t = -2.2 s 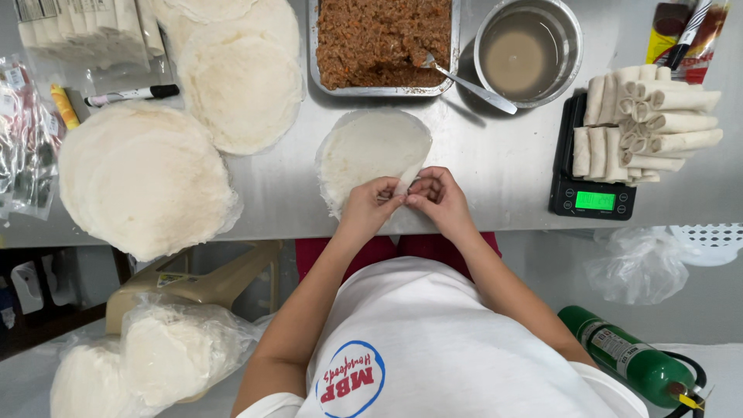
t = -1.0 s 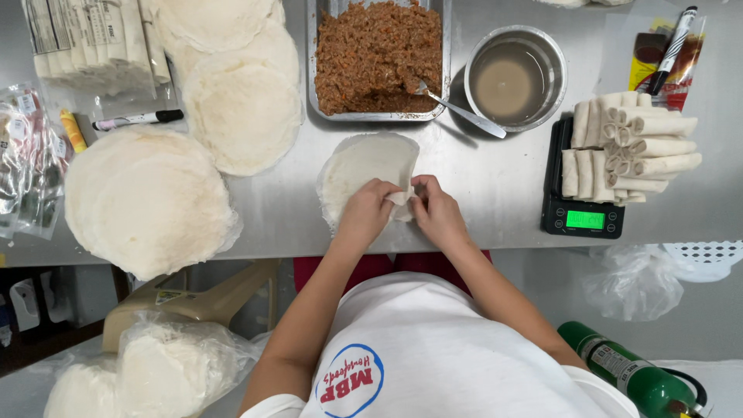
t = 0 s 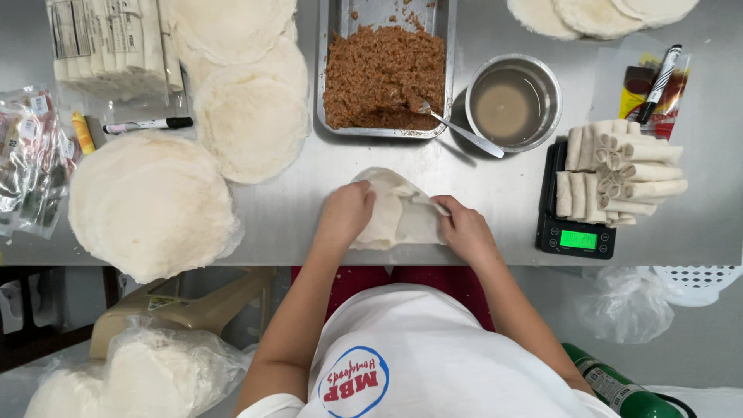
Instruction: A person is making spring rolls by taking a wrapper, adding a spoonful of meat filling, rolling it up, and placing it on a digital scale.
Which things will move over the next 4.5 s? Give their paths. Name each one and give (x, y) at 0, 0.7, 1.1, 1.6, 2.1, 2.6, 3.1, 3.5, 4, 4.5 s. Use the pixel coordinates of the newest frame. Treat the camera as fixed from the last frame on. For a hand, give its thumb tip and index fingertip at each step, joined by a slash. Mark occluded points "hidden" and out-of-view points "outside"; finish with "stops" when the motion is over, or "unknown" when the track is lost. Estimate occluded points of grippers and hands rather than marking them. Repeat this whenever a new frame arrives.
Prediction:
thin wrapper / spring roll: (416, 214) (385, 229) (373, 210) (373, 210) (373, 210) (373, 210) (381, 186) (377, 203) (387, 218) (376, 220)
thin round wrapper: (376, 211) (222, 250) (168, 210) stops
metal fork: (460, 130) (460, 130) (456, 112) (436, 118) (401, 214) (406, 218) (437, 115) (462, 136) stops
left hand: (381, 202)/(378, 194) (162, 229)/(156, 242) (347, 194)/(339, 174) (342, 173)/(338, 165) (369, 265)/(363, 249) (377, 255)/(371, 252) (372, 183)/(371, 179) (376, 226)/(372, 215) (363, 206)/(374, 198) (363, 248)/(364, 239)
right hand: (440, 218)/(437, 203) (434, 192)/(440, 178) (480, 137)/(472, 125) (464, 135)/(446, 130) (433, 230)/(415, 221) (430, 228)/(418, 220) (427, 150)/(432, 145) (386, 228)/(378, 217) (382, 258)/(371, 238) (387, 249)/(383, 239)

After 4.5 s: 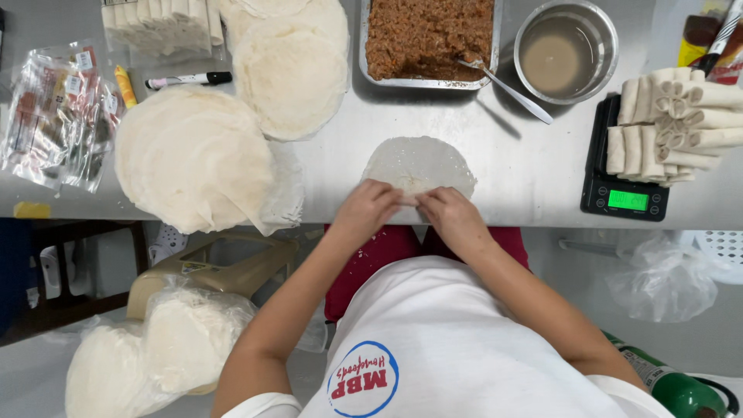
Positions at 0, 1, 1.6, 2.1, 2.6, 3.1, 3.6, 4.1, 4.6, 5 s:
thin wrapper / spring roll: (417, 176) (429, 163) (429, 159) (426, 190) (423, 191) (421, 182) (420, 184) (420, 172) (466, 227) (667, 219)
left hand: (398, 212)/(399, 203) (425, 201)/(433, 188) (421, 202)/(429, 189) (427, 232)/(431, 220) (428, 225)/(424, 209) (419, 210)/(415, 201) (418, 197)/(418, 183) (416, 184)/(419, 172) (453, 239)/(458, 217) (632, 181)/(638, 156)
right hand: (423, 213)/(419, 203) (443, 205)/(442, 197) (581, 124)/(560, 103) (450, 218)/(439, 171) (431, 237)/(433, 203) (430, 209)/(427, 199) (441, 201)/(436, 185) (441, 188)/(433, 171) (472, 228)/(458, 215) (605, 250)/(606, 227)

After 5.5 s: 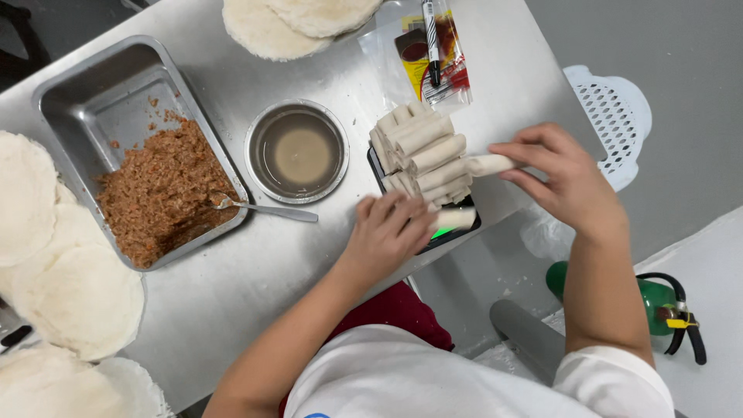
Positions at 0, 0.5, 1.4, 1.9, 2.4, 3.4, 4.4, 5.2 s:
thin wrapper / spring roll: (490, 165) (442, 158) hidden hidden hidden hidden hidden hidden
single spring roll: (453, 218) (383, 268) (361, 265) stops
small stack of round wrappers: (21, 197) (21, 197) (21, 197) hidden hidden outside outside outside
small stack of round wrappers: (79, 296) (79, 296) (79, 296) (79, 296) (79, 296) (79, 296) (79, 296) (53, 270)
left hand: (428, 226)/(428, 222) (374, 281)/(374, 270) unknown
right hand: (505, 182)/(494, 155) (455, 181)/(452, 161) (337, 387)/(330, 383) (322, 393)/(314, 389) (318, 365)/(316, 363) (327, 323)/(332, 325) (332, 315)/(335, 311) (329, 314)/(332, 317)

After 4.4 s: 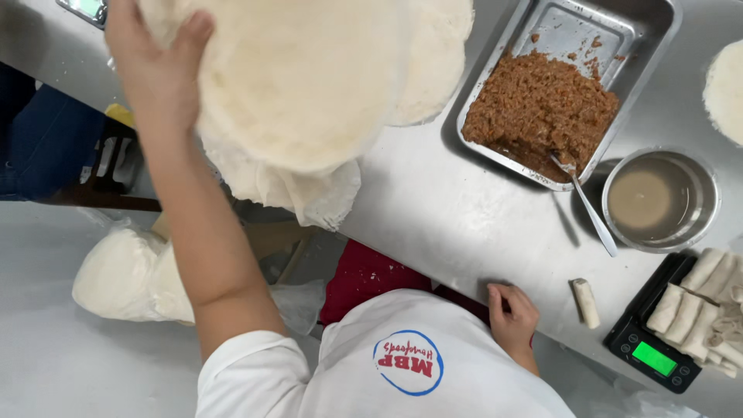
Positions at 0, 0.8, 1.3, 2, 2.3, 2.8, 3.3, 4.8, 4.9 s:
small stack of round wrappers: (300, 70) (259, 123) (259, 123) (259, 123) hidden hidden hidden hidden hidden
small stack of round wrappers: (432, 64) (408, 62) (414, 45) (422, 26) (312, 82) (263, 131) hidden hidden hidden
large stack of round wrappers: (273, 186) (273, 186) (273, 186) (273, 186) (273, 186) (273, 186) (282, 172) (248, 119) (248, 119)
left hand: (193, 37)/outside (424, 137)/(417, 104) unknown
right hand: (495, 296)/(491, 294) (492, 293)/(490, 296) (491, 298)/(489, 300) (495, 298)/(490, 299) (492, 296)/(489, 295) (489, 288)/(487, 291) (488, 290)/(486, 293) outside outside

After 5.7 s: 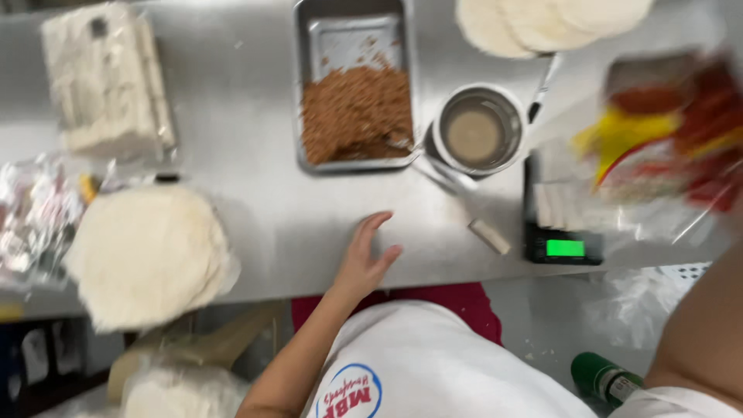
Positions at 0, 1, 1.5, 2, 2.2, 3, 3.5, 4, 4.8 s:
large stack of round wrappers: (149, 255) (149, 255) (149, 255) (149, 255) (149, 255) (140, 257) (209, 237) stops
printed plastic bag: (656, 145) (326, 240) (328, 245) (346, 253) (373, 274) (305, 233) stops
bunch of spring rolls: hidden hidden hidden hidden hidden hidden (622, 211) (608, 261) (554, 265)
left hand: (400, 253)/(390, 219) (270, 216)/(274, 199) (387, 264)/(388, 255) (398, 299)/(403, 292) (445, 356)/(455, 353) (243, 204)/(233, 197) (431, 217)/(433, 211) (615, 174)/(634, 159) (537, 268)/(553, 240)
right hand: (691, 148)/(690, 125) (398, 289)/(406, 265) (392, 276)/(397, 288) (397, 285)/(385, 267) (353, 247)/(337, 238) (458, 315)/(439, 290) (622, 231)/(621, 212) (607, 277)/(607, 239) (565, 273)/(545, 238)

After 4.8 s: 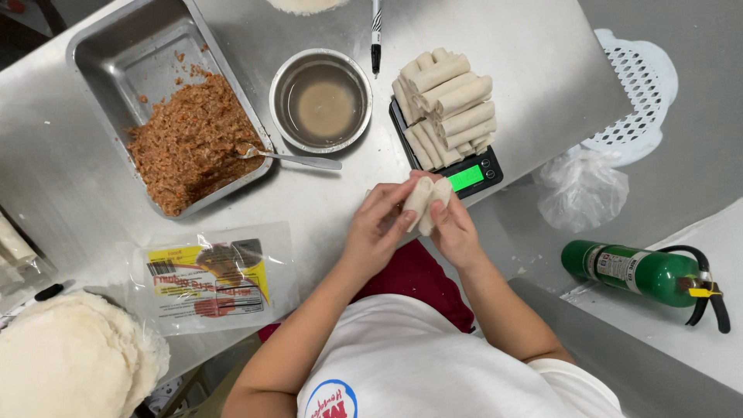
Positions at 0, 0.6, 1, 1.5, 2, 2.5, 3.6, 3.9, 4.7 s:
bunch of spring rolls: (427, 204) (496, 203) (479, 203) (482, 208) (471, 205) (493, 199) (468, 198) (495, 190) (473, 194)
left hand: (411, 217)/(412, 182) (474, 122)/(483, 113) (456, 196)/(467, 197) (462, 154)/(475, 149) (455, 199)/(470, 204) (464, 193)/(472, 180) (432, 211)/(446, 174) (470, 183)/(485, 163) (449, 170)/(464, 168)
right hand: (439, 208)/(417, 180) (490, 195)/(485, 180) (476, 199)/(453, 188) (478, 202)/(462, 186) (471, 200)/(458, 191) (469, 201)/(475, 179) (457, 196)/(462, 188) (485, 184)/(486, 177) (480, 194)/(463, 185)

